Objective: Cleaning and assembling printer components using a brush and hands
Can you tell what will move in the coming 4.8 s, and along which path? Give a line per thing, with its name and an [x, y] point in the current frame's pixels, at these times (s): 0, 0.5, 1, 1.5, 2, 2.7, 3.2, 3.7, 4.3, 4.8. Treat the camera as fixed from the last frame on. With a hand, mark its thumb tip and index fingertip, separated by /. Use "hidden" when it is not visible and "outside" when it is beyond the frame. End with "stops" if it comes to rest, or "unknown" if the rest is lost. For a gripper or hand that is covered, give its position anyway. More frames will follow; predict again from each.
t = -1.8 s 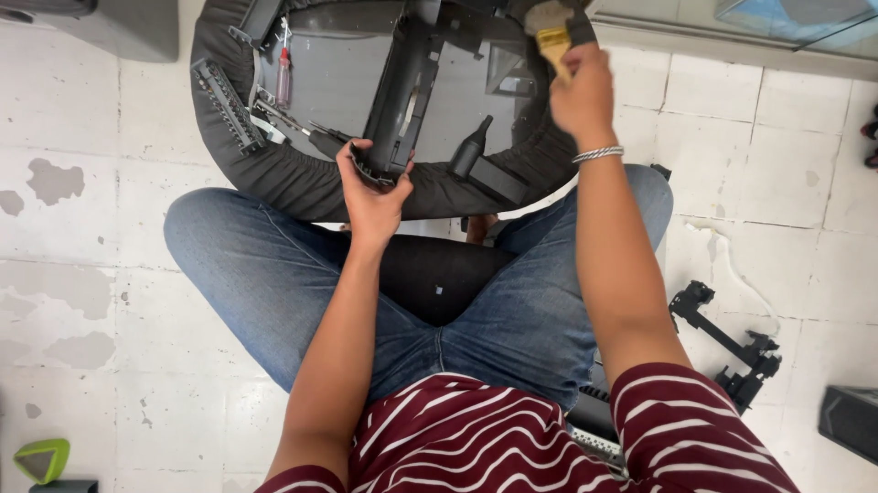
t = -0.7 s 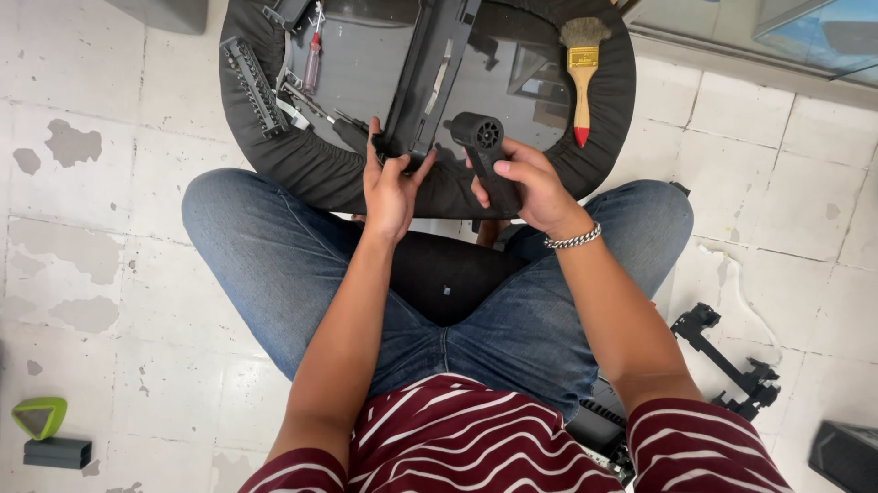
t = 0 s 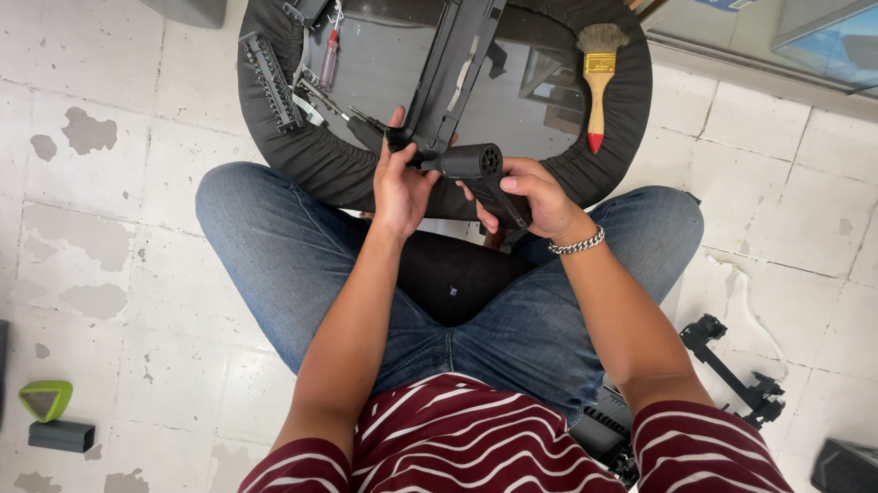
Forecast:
black handheld air blower: [483, 177] [487, 155] [490, 162] [504, 142] [518, 129] [506, 129] [488, 137] [528, 96] [515, 99] [514, 100]
left hand: [415, 147]/[400, 107] [421, 150]/[405, 108] [419, 147]/[400, 106] [422, 148]/[409, 110] [421, 146]/[409, 114] [428, 147]/[412, 118] [430, 147]/[414, 120] [441, 146]/[419, 118] stops
right hand: [506, 185]/[465, 174] [477, 175]/[464, 164] [482, 180]/[485, 187] [513, 140]/[491, 153] [526, 130]/[507, 145] [522, 125]/[497, 141] [485, 151]/[485, 156] [521, 110]/[519, 116] [532, 105]/[508, 105] [504, 134]/[505, 118]

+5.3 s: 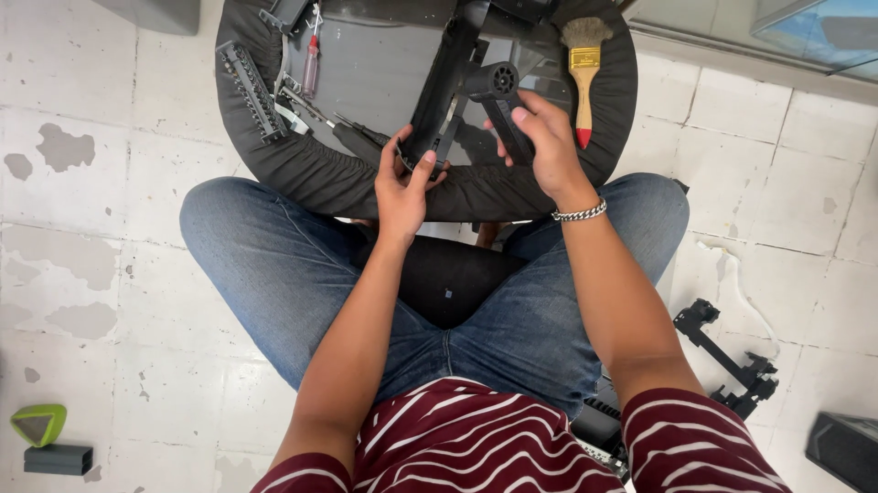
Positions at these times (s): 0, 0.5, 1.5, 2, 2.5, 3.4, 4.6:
black handheld air blower: [501, 100] [493, 112] [523, 71] [532, 49] [534, 32] [559, 22] [535, 114]
black plastic printer frame: [450, 75] [447, 77] [456, 80] [471, 91] [472, 91] stops
left hand: [430, 153]/[411, 128] [429, 153]/[411, 127] [446, 162]/[425, 136] [456, 174]/[440, 151] [457, 180]/[439, 156] [457, 183]/[452, 166] [445, 187]/[430, 156]
right hand: [513, 111]/[491, 105] [511, 117]/[479, 117] [515, 89]/[511, 86] [520, 71]/[524, 66] [523, 54]/[524, 57] [543, 49]/[555, 24] [530, 130]/[531, 134]

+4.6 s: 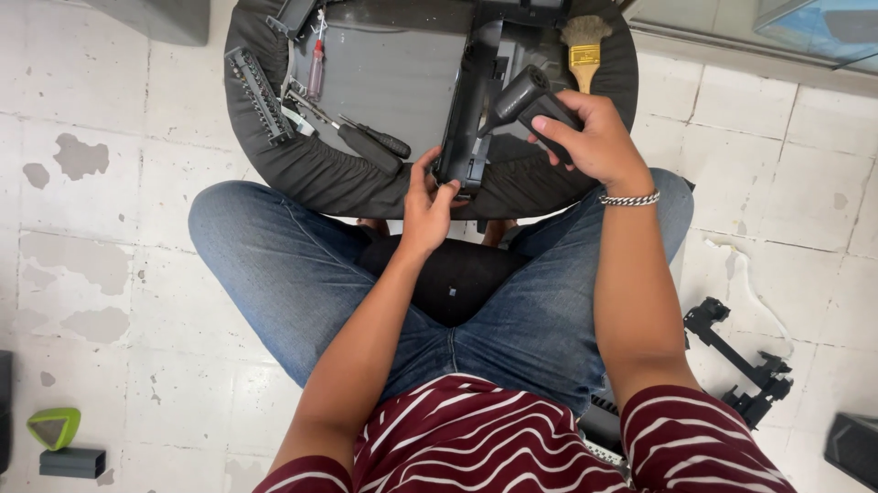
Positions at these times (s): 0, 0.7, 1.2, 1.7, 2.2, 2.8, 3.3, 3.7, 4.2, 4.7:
black handheld air blower: [535, 107] [524, 136] [605, 60] [619, 65] [605, 68] [590, 64] [575, 86] [554, 125] [514, 154] [511, 154]
black plastic printer frame: [473, 96] [472, 101] [482, 98] [500, 103] [478, 89] [476, 88] [472, 90] [471, 94] [467, 93] [466, 102]
left hand: [449, 184]/[434, 154] [437, 182]/[430, 150] [463, 198]/[474, 161] [454, 190]/[486, 180] [423, 165]/[458, 170] [440, 169]/[413, 155] [436, 162]/[423, 156] [424, 154]/[424, 155] [418, 153]/[421, 152] [397, 154]/[407, 149]
right hand: [530, 123]/[532, 126] [526, 147]/[529, 154] [620, 77]/[589, 81] [651, 72]/[595, 70] [621, 79]/[592, 63] [607, 71]/[584, 70] [594, 92]/[568, 90] [569, 128]/[547, 128] [522, 185]/[525, 148] [561, 111]/[592, 87]

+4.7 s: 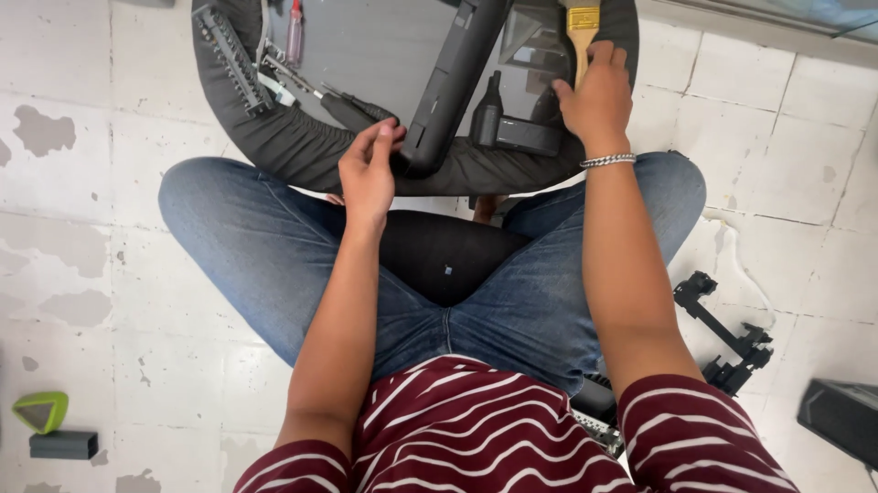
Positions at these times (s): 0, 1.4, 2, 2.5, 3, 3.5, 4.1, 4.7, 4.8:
wooden paintbrush with red tip: [582, 32] [470, 174] [454, 195] [469, 165] [461, 201] [453, 205] [550, 20] outside outside
left hand: [385, 128]/[396, 122] [408, 138]/[405, 125] [409, 137]/[406, 126] [409, 139]/[406, 126] [404, 137]/[402, 126] [400, 133]/[400, 122] [407, 139]/[405, 126] stops
right hand: [557, 81]/[590, 55] [513, 193]/[497, 183] [488, 212]/[479, 214] [508, 188]/[491, 186] [488, 209]/[475, 196] [483, 212]/[472, 189] [561, 36]/[554, 24] outside outside

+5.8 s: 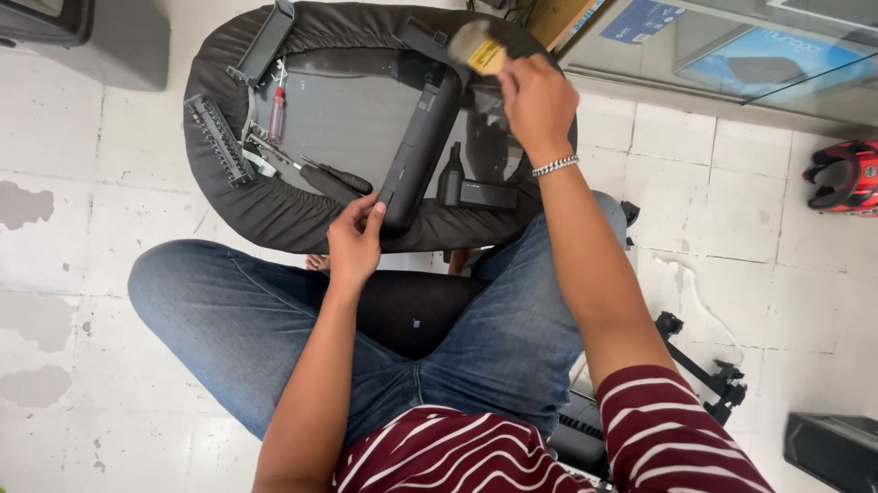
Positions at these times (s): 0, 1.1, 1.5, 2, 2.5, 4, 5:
wooden paintbrush with red tip: [494, 62] [496, 99] [539, 70] [535, 83] [538, 97] stops
black plastic printer frame: [424, 137] [422, 123] [442, 135] [461, 117] [479, 118] [590, 335] [553, 327]
left hand: [380, 205]/[378, 194] [380, 202]/[376, 192] [411, 220]/[399, 199] [415, 211]/[417, 201] [445, 230]/[438, 214] [442, 276]/[415, 267] [428, 283]/[411, 272]
right hand: [502, 73]/[510, 82] [505, 111]/[509, 100] [549, 90]/[551, 78] [529, 104]/[542, 89] [438, 205]/[436, 179] [588, 351]/[587, 352] [527, 300]/[526, 298]

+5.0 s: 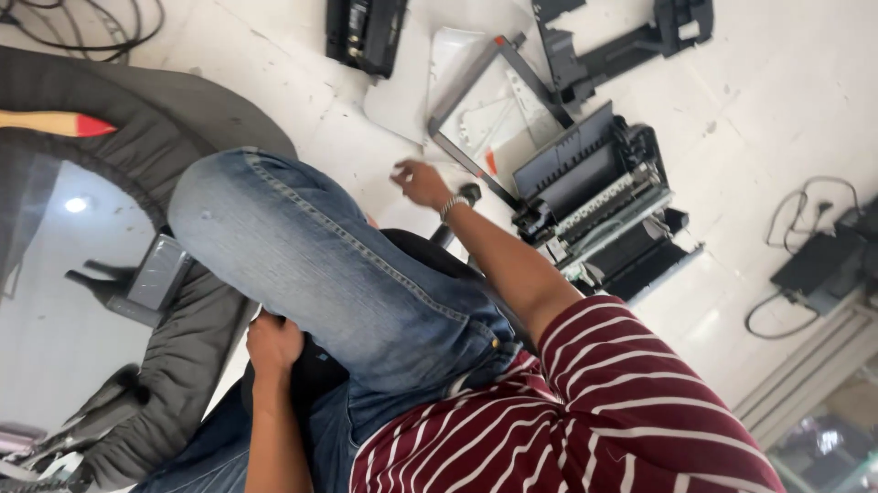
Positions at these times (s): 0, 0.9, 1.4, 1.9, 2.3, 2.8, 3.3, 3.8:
left hand: [296, 305]/[282, 305] [305, 311]/[294, 308] [337, 368]/[320, 344] [380, 404]/[378, 372] [288, 368]/[282, 359] [299, 372]/[285, 375] [281, 378]/[269, 387] [301, 374]/[286, 377]
right hand: [391, 176]/[393, 167] [457, 234]/[461, 229] [478, 290]/[481, 285] [477, 292]/[479, 288] [615, 302]/[612, 309] [606, 289]/[601, 297] [625, 272]/[603, 277] [611, 266]/[598, 272]

